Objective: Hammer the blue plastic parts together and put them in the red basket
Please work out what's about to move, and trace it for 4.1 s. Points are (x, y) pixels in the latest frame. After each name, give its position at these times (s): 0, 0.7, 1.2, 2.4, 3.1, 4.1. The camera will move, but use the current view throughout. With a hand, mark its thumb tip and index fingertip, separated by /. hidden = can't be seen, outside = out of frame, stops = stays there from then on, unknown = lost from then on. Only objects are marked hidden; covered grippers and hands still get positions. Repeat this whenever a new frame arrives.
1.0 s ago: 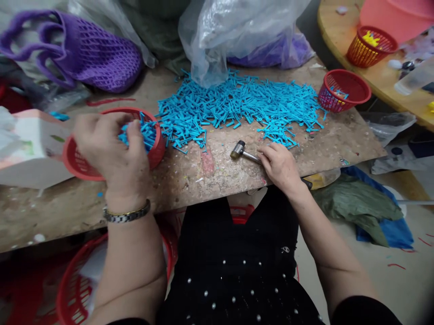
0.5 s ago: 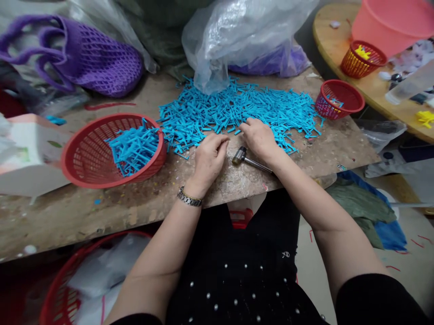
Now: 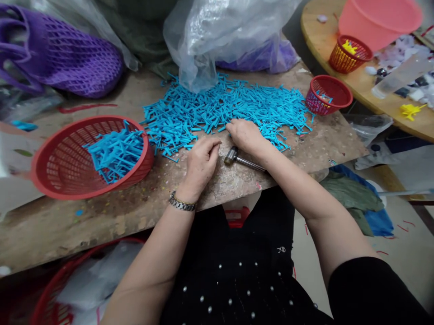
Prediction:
blue L-shaped plastic part: hidden hidden (221, 145) (226, 150) (230, 153) (230, 155)
blue L-shaped plastic part: hidden hidden hidden hidden (248, 141) (235, 148)
left hand: (217, 146)/(223, 145) (218, 147)/(224, 147) (224, 146)/(225, 143) (228, 148)/(225, 151) (234, 150)/(230, 153) (233, 152)/(234, 148)
right hand: (232, 130)/(229, 131) (239, 132)/(233, 131) (224, 138)/(223, 142) (272, 132)/(268, 134) (248, 133)/(254, 134) (240, 149)/(233, 148)

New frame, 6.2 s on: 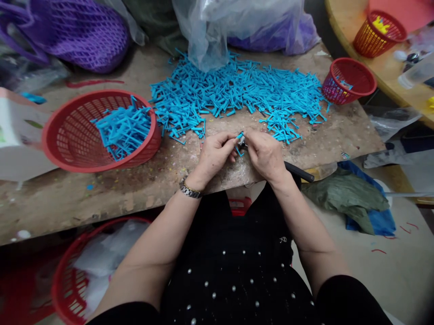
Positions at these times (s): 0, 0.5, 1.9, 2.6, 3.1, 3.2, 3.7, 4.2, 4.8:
small mallet with black handle: (273, 162) (273, 162) (274, 159) (277, 153) (273, 152) (272, 152) (291, 136) (278, 149) (274, 157)
blue L-shaped plastic part: (238, 143) (238, 143) (225, 130) (236, 137) (238, 138) (236, 137) (237, 139) (236, 138) (218, 126)
blue L-shaped plastic part: (242, 135) (243, 136) (233, 135) (239, 133) (240, 134) (239, 134) (240, 133) (240, 132) (229, 129)
left hand: (241, 140)/(241, 143) (242, 139)/(242, 144) (221, 134)/(221, 141) (233, 133)/(234, 140) (234, 136)/(234, 142) (233, 137)/(234, 142) (232, 136)/(233, 143) (232, 136)/(231, 143) (216, 134)/(218, 142)
right hand: (248, 141)/(241, 144) (247, 141)/(241, 143) (260, 153)/(260, 152) (271, 149)/(266, 150) (264, 150)/(257, 145) (264, 150)/(257, 145) (281, 142)/(268, 125) (272, 146)/(264, 137) (262, 150)/(257, 145)

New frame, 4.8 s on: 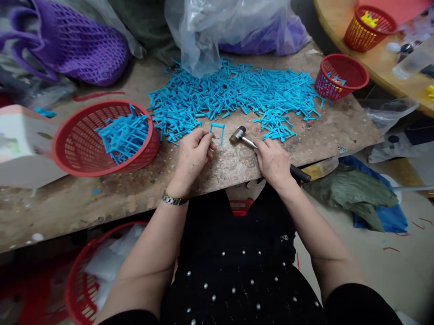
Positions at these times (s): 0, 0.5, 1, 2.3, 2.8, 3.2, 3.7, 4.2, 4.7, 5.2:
blue L-shaped plastic part: (212, 127) (176, 128) (127, 128) hidden hidden hidden hidden hidden hidden hidden
blue L-shaped plastic part: hidden hidden hidden (263, 144) (274, 140) (264, 140) (263, 140) (258, 141) (253, 144) (255, 145)
blue L-shaped plastic part: hidden hidden hidden hidden hidden hidden (198, 126) (223, 132) (241, 142) (246, 147)
right hand: (257, 149)/(253, 144) (276, 139)/(272, 139) (284, 138)/(282, 140) (258, 145)/(262, 149) (268, 141)/(266, 144) (264, 147)/(262, 151) (264, 147)/(260, 150) (260, 149)/(256, 151) (256, 150)/(251, 150) (257, 152)/(251, 149)

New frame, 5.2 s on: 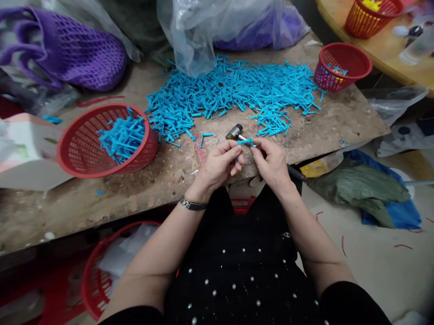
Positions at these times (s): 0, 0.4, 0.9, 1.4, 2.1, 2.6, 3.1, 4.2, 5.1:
blue L-shaped plastic part: (250, 142) (250, 143) (250, 144) (252, 144) (251, 146) (251, 147) (252, 148) (251, 152) (238, 139)
blue L-shaped plastic part: (241, 144) (241, 145) (242, 145) (242, 144) (242, 146) (244, 148) (246, 150) (247, 153) (233, 139)
left hand: (248, 146)/(241, 151) (248, 147)/(242, 152) (248, 149)/(242, 154) (249, 146)/(244, 152) (245, 146)/(245, 143) (245, 149)/(246, 148) (247, 151)/(248, 152) (246, 154)/(249, 157) (233, 148)/(232, 157)
right hand: (253, 148)/(247, 146) (253, 150)/(246, 147) (255, 151)/(247, 149) (256, 152)/(248, 149) (254, 153)/(245, 147) (255, 155)/(245, 148) (256, 155)/(247, 149) (255, 160)/(247, 156) (256, 150)/(253, 147)

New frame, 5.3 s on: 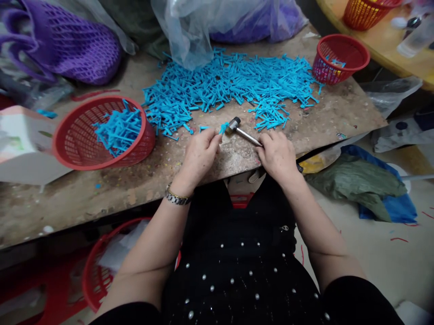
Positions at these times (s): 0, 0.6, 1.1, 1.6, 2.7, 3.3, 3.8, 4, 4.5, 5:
small mallet with black handle: (264, 147) (269, 138) (262, 135) (258, 132) (261, 132) (259, 140) stops
blue L-shaped plastic part: (226, 127) (226, 122) (228, 121) (228, 120) (225, 116) (129, 91) hidden hidden hidden hidden
blue L-shaped plastic part: (222, 130) (223, 127) (225, 128) (226, 126) (224, 124) (121, 91) hidden hidden hidden hidden
blue L-shaped plastic part: (203, 128) (203, 128) (203, 128) (203, 128) (203, 128) (203, 128) (203, 128) (207, 127) (206, 127) (221, 129)
left hand: (221, 136)/(219, 147) (220, 129)/(219, 139) (221, 122)/(221, 131) (221, 122)/(220, 131) (218, 121)/(220, 130) (127, 108)/(137, 114) (196, 124)/(195, 117) (203, 128)/(202, 121) (202, 126)/(202, 126) (220, 129)/(220, 129)
right hand: (259, 145)/(257, 144) (269, 141)/(261, 138) (261, 139)/(253, 130) (257, 135)/(249, 124) (262, 135)/(257, 121) (257, 138)/(251, 132) (255, 140)/(251, 134) (264, 136)/(259, 131) (275, 122)/(269, 122) (266, 115)/(263, 117)

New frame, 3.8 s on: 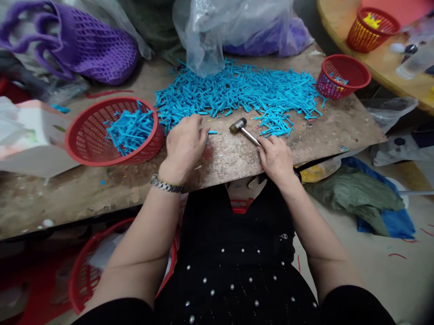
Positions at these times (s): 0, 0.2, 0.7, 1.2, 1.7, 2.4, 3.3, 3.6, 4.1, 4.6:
blue L-shaped plastic part: (212, 133) (215, 132) (214, 131) (229, 135) (234, 136) (245, 142) (248, 144) (248, 145) (248, 146) (249, 149)
left hand: (205, 129)/(204, 122) (211, 132)/(210, 126) (210, 130)/(210, 131) (227, 134)/(227, 135) (232, 136)/(235, 139) (244, 141)/(244, 147) (247, 143)/(250, 147) (249, 143)/(249, 148) (249, 146)/(250, 149) (251, 148)/(251, 150)
right hand: (260, 147)/(257, 141) (269, 144)/(265, 139) (280, 131)/(275, 130) (272, 124)/(269, 125) (276, 120)/(271, 123) (259, 138)/(249, 133) (259, 144)/(249, 137) (258, 145)/(248, 138) (259, 147)/(248, 140) (259, 150)/(248, 143)

